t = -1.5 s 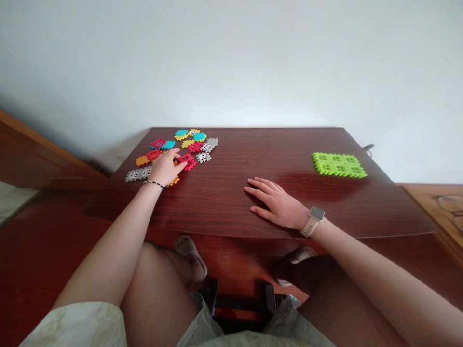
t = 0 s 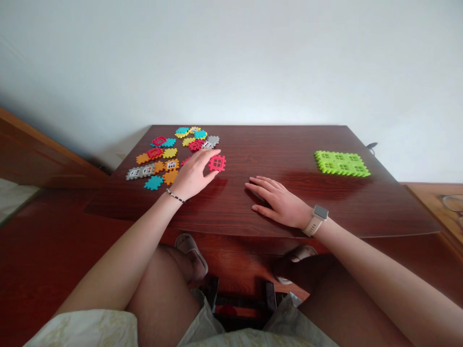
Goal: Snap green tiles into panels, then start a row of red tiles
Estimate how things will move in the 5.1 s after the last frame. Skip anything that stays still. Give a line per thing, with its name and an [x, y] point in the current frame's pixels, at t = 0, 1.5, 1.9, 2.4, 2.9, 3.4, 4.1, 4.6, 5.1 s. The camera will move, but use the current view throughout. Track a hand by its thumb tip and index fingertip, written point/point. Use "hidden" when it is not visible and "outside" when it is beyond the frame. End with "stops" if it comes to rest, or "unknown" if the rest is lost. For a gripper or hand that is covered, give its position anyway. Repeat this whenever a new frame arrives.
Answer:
red window tile: [217, 163] [249, 197] [249, 199] [252, 192] [254, 200] stops
red window tile: [185, 162] [185, 162] [185, 162] [185, 162] [185, 162] [185, 162] [185, 162] [193, 164] [197, 165]
left hand: [216, 170]/[221, 152] [247, 191]/[248, 174] [249, 193]/[250, 176] [250, 195]/[252, 189] [249, 200]/[253, 190] [242, 196]/[247, 188] [244, 198]/[248, 194] [205, 170]/[205, 158] [197, 171]/[199, 162]
right hand: [254, 207]/[245, 185] [254, 208]/[246, 185] [251, 212]/[252, 191] [257, 201]/[253, 184] [254, 209]/[247, 195] stops

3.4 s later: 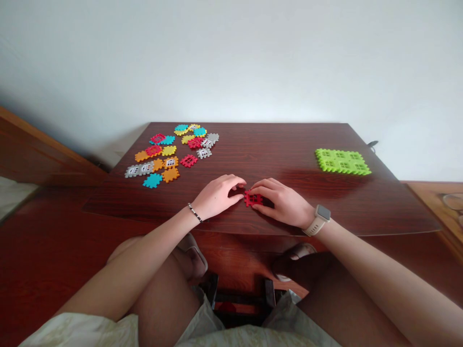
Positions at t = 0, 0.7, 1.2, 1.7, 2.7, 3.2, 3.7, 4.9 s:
red window tile: [189, 161] [189, 161] [193, 163] [196, 164] [219, 175] [236, 189] [245, 194] [242, 196]
left hand: [242, 196]/[246, 188] [243, 197]/[248, 193] [204, 168]/[204, 157] [196, 170]/[198, 160] [215, 179]/[226, 173] [236, 194]/[245, 184] [244, 200]/[252, 187] [232, 202]/[238, 188]
right hand: [253, 205]/[246, 197] [253, 203]/[244, 196] [254, 204]/[245, 196] [255, 205]/[246, 196] [257, 202]/[251, 187] [258, 201]/[252, 188] [258, 202]/[252, 192] [266, 201]/[263, 189]

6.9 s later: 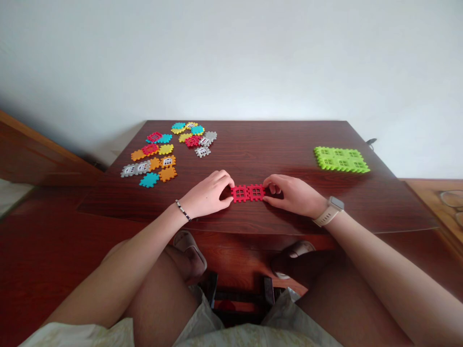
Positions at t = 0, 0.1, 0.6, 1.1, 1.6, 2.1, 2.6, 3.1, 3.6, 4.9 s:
left hand: [229, 196]/[233, 191] [229, 196]/[233, 191] [230, 196]/[234, 191] [230, 195]/[234, 191] [230, 195]/[234, 191] [230, 195]/[235, 191] [230, 195]/[235, 191] [231, 194]/[235, 190] [229, 187]/[231, 184] [197, 151]/[196, 142]

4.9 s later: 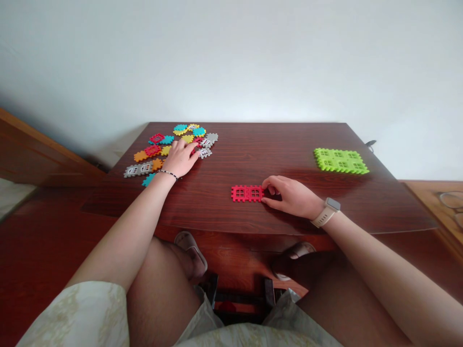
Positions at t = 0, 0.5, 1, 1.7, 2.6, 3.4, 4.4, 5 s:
red window tile: [194, 147] [194, 153] [193, 165] [213, 180] [216, 178] [215, 187] [220, 192] [223, 192]
red window tile: [199, 140] [199, 146] [197, 156] [201, 163] stops
left hand: [199, 152]/[198, 144] [201, 155]/[199, 143] [195, 170]/[197, 153] [216, 189]/[222, 171] [214, 174]/[221, 170] [211, 196]/[211, 182] [211, 195]/[214, 188] [214, 194]/[216, 189]

